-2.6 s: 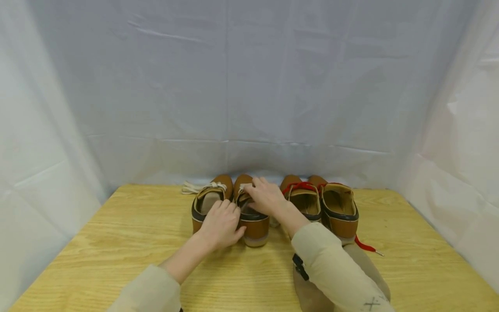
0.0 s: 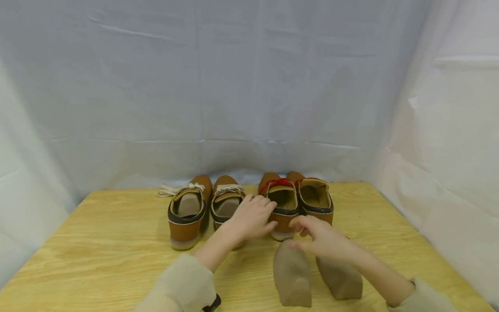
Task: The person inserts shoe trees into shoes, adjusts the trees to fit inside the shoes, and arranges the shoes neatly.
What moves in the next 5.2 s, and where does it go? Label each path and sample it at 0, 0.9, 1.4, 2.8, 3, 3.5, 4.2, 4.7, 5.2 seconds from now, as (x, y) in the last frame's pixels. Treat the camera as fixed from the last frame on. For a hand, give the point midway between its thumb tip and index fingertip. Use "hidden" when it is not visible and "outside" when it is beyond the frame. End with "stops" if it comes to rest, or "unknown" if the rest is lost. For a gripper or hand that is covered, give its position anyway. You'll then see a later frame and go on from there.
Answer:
beige foam shoe tree: (292, 274) (289, 271) (288, 270) (295, 258) (299, 251) (313, 214) (302, 202) (298, 203) (294, 203)
right hand: (280, 233) (283, 285) (286, 280) (299, 258) (304, 251) (318, 213) (305, 202) (299, 202) (296, 202)

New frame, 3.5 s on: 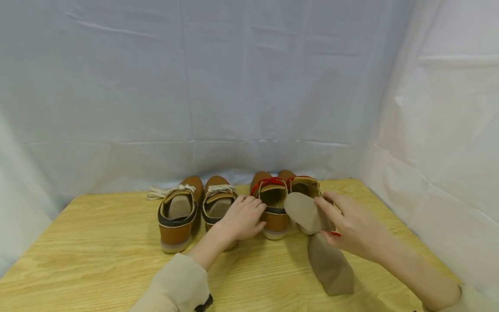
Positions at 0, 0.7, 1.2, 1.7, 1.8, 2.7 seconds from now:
beige foam shoe tree: (305, 212) (294, 201) (290, 201) (286, 202) (285, 201) (276, 197)
right hand: (309, 211) (297, 201) (291, 201) (288, 200) (287, 200) (280, 195)

